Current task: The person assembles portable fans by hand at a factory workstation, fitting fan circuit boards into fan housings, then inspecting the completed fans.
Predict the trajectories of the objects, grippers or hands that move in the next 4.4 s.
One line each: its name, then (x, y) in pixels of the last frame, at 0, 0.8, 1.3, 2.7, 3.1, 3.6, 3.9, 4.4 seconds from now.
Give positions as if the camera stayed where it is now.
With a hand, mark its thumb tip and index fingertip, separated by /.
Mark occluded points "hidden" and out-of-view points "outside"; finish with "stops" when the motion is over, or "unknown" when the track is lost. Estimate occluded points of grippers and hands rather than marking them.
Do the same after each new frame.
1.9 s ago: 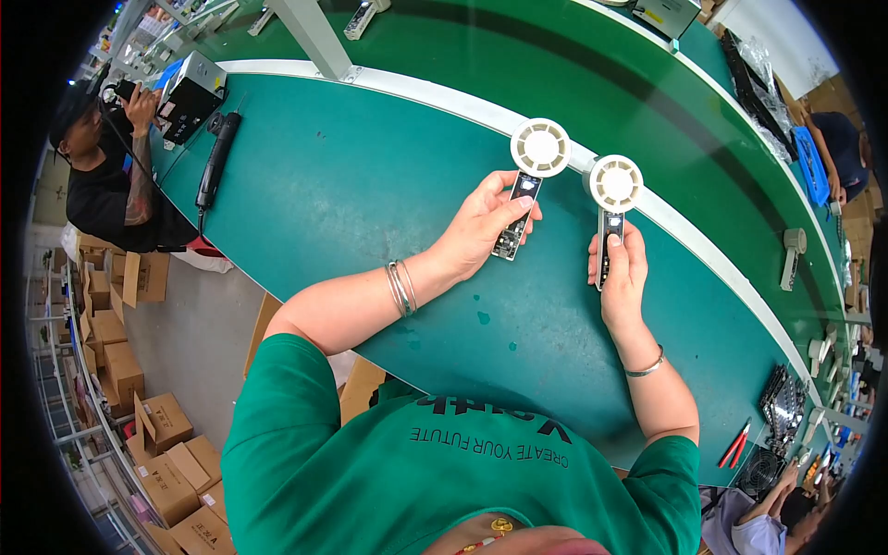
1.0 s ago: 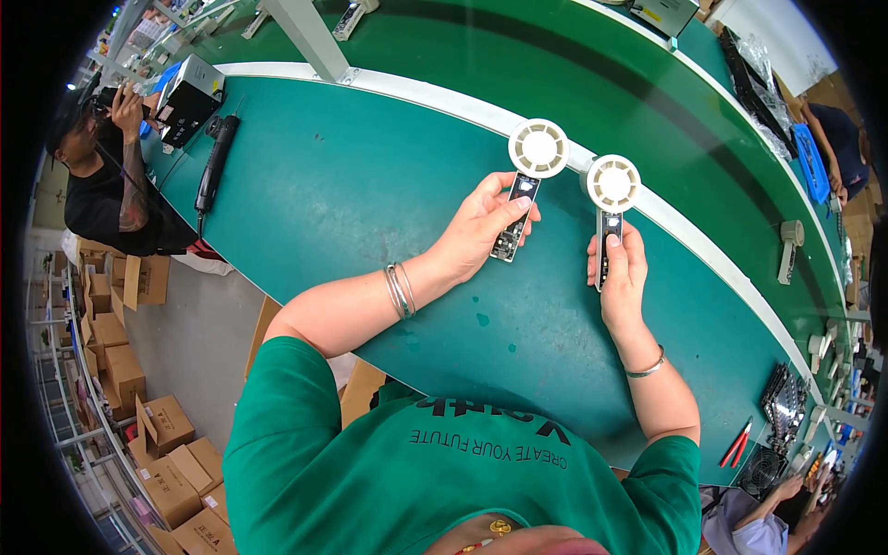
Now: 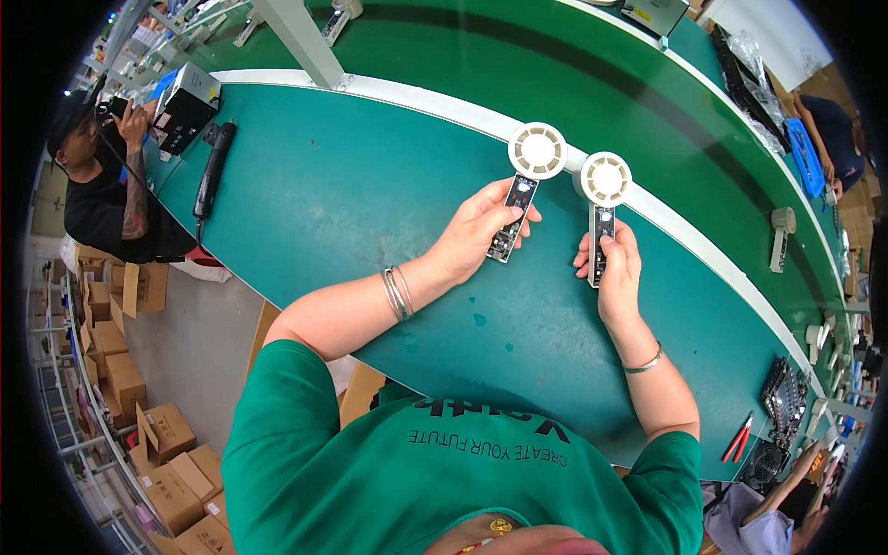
white handheld fan with exposed circuit board: (527, 180) (292, 130) (403, 247) (344, 289) (206, 248) (463, 252) (437, 245) hidden
white handheld fan with exposed circuit board: (604, 210) (771, 200) (608, 293) (740, 377) hidden (835, 380) (673, 301) hidden
left hand: (519, 209)/(530, 185) (373, 236)/(389, 198) (395, 253)/(409, 218) (325, 303)/(340, 250) (258, 277)/(289, 245) (399, 276)/(415, 203) (403, 260)/(412, 216) (311, 534)/(201, 502)
right hand: (607, 235)/(596, 223) (748, 272)/(753, 228) (641, 308)/(629, 289) (726, 409)/(739, 362) (782, 462)/(805, 429) (778, 392)/(790, 349) (674, 321)/(660, 313) unknown

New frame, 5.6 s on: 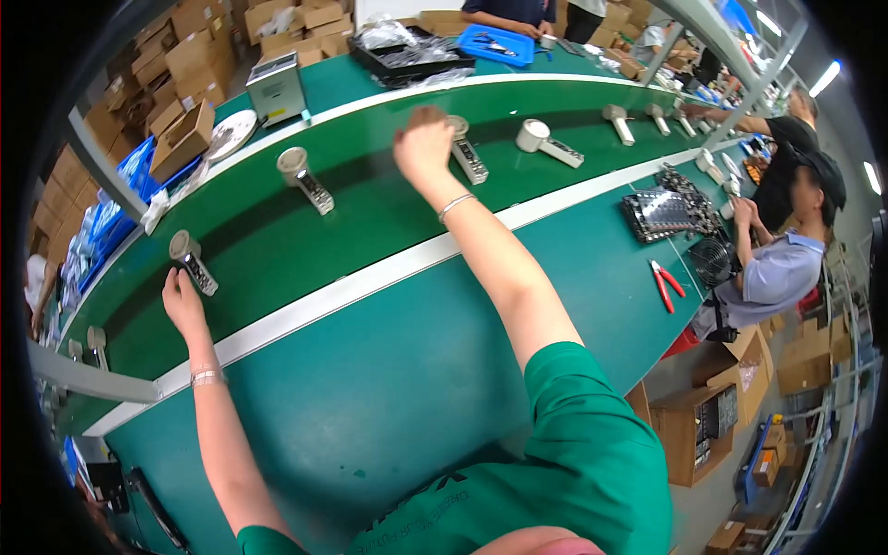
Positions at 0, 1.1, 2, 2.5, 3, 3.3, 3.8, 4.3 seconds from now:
white handheld fan with exposed circuit board: (462, 146) (324, 302) (308, 355) (315, 364) (312, 358) (308, 352) (311, 350) (315, 346)
white handheld fan with exposed circuit board: (545, 142) (537, 140) (470, 190) (457, 185) (435, 176) (429, 170) (401, 211) (365, 276)
left hand: (180, 269)/(174, 267) (314, 320)/(318, 300) (296, 361)/(309, 344) (303, 369)/(318, 355) (301, 372)/(316, 357) (293, 371)/(311, 356) (293, 374)/(308, 353) (300, 375)/(312, 357)
right hand: (402, 131)/(420, 115) (538, 154)/(550, 132) (454, 196)/(470, 194) (412, 206)/(431, 188) (411, 203)/(425, 188) (424, 203)/(425, 183) (399, 213)/(395, 231) (365, 288)/(363, 308)

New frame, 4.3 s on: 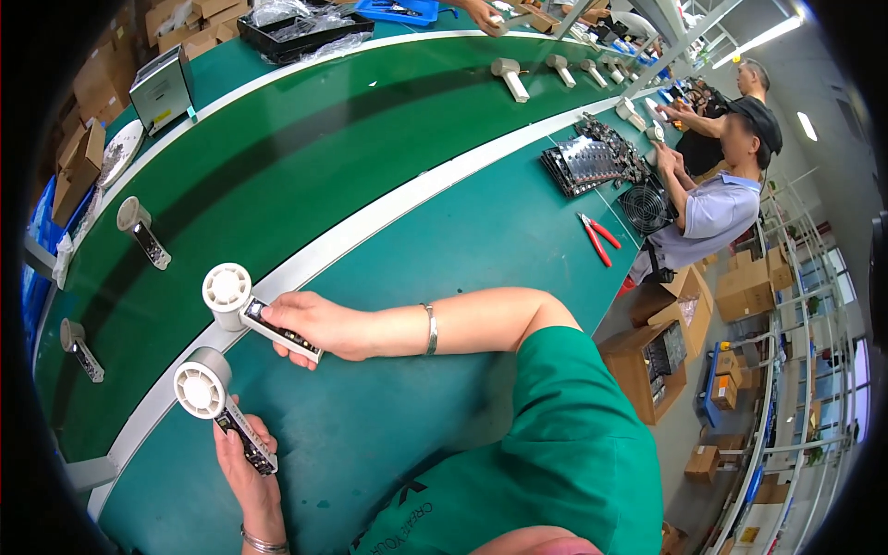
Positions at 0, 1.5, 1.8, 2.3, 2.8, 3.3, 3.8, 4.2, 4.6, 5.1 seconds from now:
white handheld fan with exposed circuit board: (250, 307) (253, 341) (253, 339) (254, 340) (253, 340) (254, 341) (262, 350) (263, 339) stops
left hand: (225, 424)/(232, 397) (227, 417)/(224, 391) (225, 418)/(223, 393) (225, 417)/(226, 397) (227, 418)/(226, 397) (227, 419)/(223, 398) (238, 443)/(213, 415) (233, 438)/(212, 409) stops
right hand: (265, 307)/(270, 330) (270, 355)/(262, 351) (271, 353)/(265, 350) (271, 353)/(267, 353) (271, 352)/(267, 352) (272, 356)/(269, 354) (285, 378)/(270, 359) (282, 363)/(271, 351) stops

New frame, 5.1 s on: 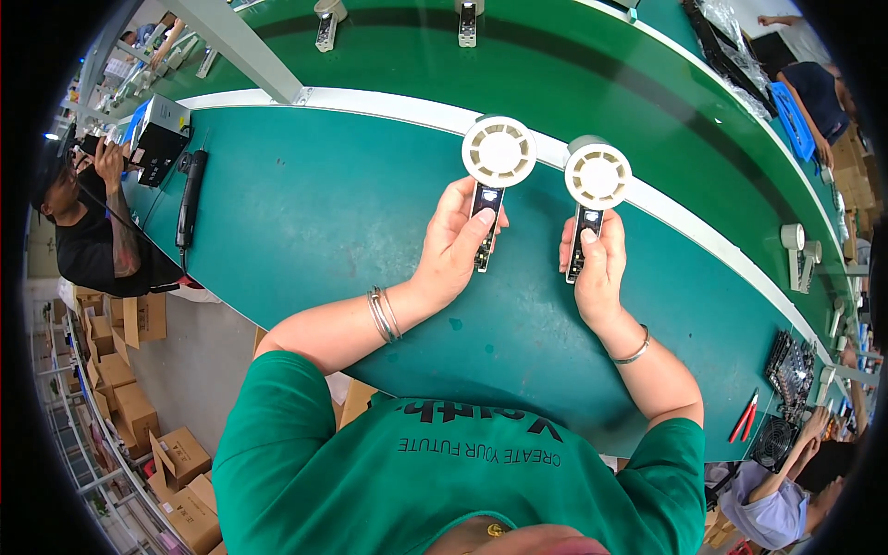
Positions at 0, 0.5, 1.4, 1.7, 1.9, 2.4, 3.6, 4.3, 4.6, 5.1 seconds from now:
white handheld fan with exposed circuit board: (493, 182) (492, 181) (494, 180) (493, 181) (492, 181) (489, 179) (501, 185) (501, 185) (65, 346) (455, 258)
white handheld fan with exposed circuit board: (592, 201) (590, 202) (588, 201) (586, 201) (586, 200) (585, 201) (577, 201) (566, 182) hidden (644, 305)
right hand: (590, 229)/(582, 215) (589, 228)/(581, 214) (586, 228)/(579, 215) (584, 227)/(579, 215) (585, 227)/(578, 213) (585, 227)/(577, 214) (573, 232)/(569, 206) (567, 215)/(562, 202) unknown

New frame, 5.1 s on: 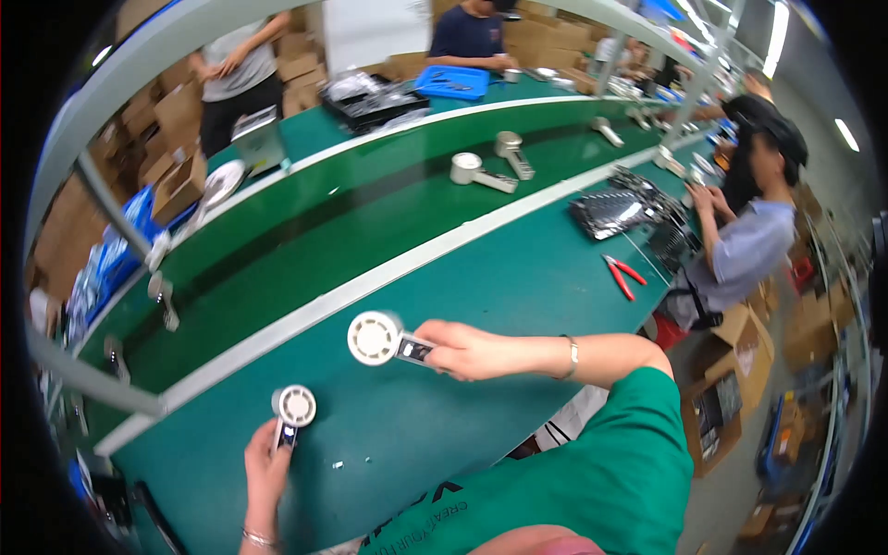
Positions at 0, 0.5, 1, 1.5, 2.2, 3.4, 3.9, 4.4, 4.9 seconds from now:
white handheld fan with exposed circuit board: (290, 419) (302, 431) outside hidden outside (198, 278) stops
white handheld fan with exposed circuit board: (393, 344) (432, 358) (661, 316) (673, 266) (607, 271) (311, 207) stops
white handheld fan with exposed circuit board: (476, 172) (476, 172) (476, 172) (476, 172) (476, 172) (440, 180) (319, 278) (268, 357) (258, 375)
white handheld fan with exposed circuit board: (512, 151) (512, 151) (512, 151) (512, 151) (512, 151) (512, 151) (512, 151) (497, 160) (333, 299)
left hand: (285, 446)/(279, 420) (284, 462)/(280, 433) outside (193, 548)/(171, 539) outside (196, 280)/(194, 276) (363, 277)/(368, 273) (282, 370)/(291, 361) (283, 376)/(293, 360)
right hand: (430, 357)/(416, 348) (460, 360)/(443, 357) (640, 367)/(620, 325) (602, 267)/(585, 220) (626, 287)/(605, 210) (455, 172)/(467, 166) (369, 292)/(369, 278) (493, 174)/(507, 176) (364, 295)/(362, 314)

